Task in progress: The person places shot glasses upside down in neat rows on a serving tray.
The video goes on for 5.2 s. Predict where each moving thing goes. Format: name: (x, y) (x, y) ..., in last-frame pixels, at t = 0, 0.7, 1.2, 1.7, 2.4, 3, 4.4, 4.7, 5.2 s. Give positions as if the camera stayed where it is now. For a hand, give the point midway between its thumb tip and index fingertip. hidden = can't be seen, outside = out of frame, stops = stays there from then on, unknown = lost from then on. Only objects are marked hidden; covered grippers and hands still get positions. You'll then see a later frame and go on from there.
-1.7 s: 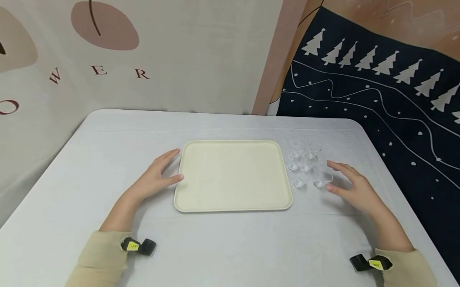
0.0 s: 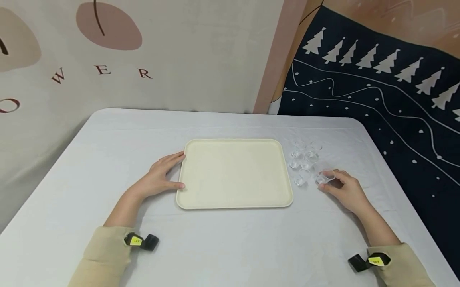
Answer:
clear shot glass: (324, 178) (325, 172) (305, 162) (267, 157) (229, 159) (212, 161) (192, 162) stops
right hand: (316, 180) (315, 173) (293, 166) (259, 163) (226, 160) (202, 159) (182, 158) (187, 158) (204, 160)

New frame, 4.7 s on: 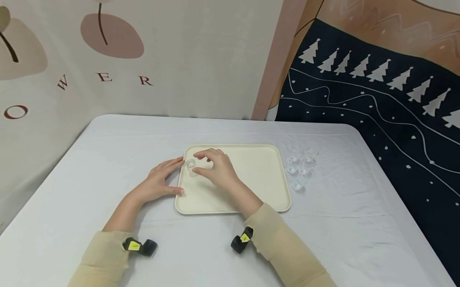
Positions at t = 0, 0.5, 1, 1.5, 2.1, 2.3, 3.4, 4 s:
right hand: (187, 163) (204, 164) (230, 167) (264, 171) (293, 175) (295, 176) (293, 185) (293, 187)

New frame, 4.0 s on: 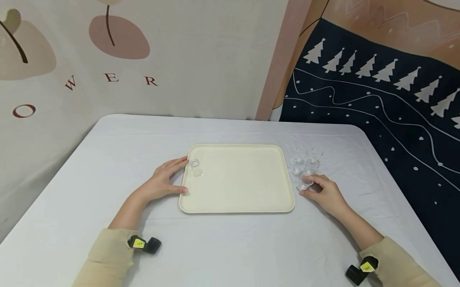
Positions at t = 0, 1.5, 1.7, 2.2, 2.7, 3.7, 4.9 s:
clear shot glass: (305, 183) (279, 171) (274, 174) (254, 171) (240, 166) (214, 165) (214, 167)
right hand: (297, 187) (277, 177) (271, 177) (254, 169) (230, 162) (204, 161) (213, 160)

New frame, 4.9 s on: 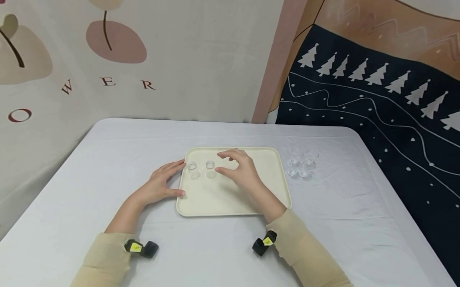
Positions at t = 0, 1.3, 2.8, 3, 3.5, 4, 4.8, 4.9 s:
right hand: (210, 162) (278, 168) (304, 171) (301, 173) stops

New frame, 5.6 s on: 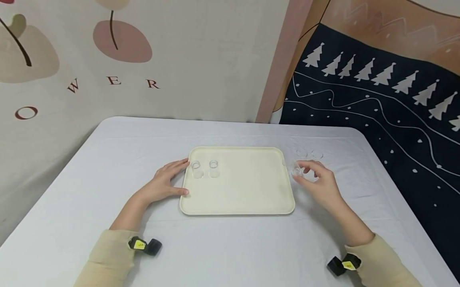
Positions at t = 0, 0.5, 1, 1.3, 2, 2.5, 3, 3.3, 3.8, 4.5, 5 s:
clear shot glass: (296, 170) (275, 161) (265, 163) (250, 162) (233, 166) (231, 168) stops
right hand: (289, 170) (274, 163) (256, 158) (241, 157) (224, 161) (221, 164) (223, 162) (231, 163) (252, 166) (292, 169) (311, 164)

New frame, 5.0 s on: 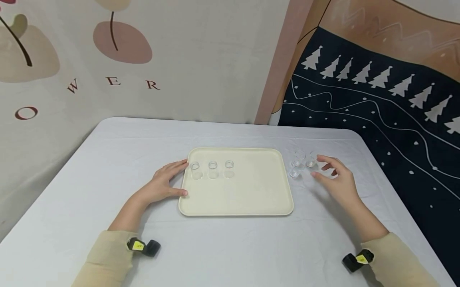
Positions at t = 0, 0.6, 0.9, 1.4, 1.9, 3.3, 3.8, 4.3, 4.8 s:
clear shot glass: (313, 160) (313, 160) (313, 160) (313, 160) (313, 161) (322, 161) (312, 164) (301, 161) (286, 162)
right hand: (309, 165) (314, 159) (312, 159) (307, 161) (306, 162) (313, 162) (305, 164) (295, 163) (284, 160)

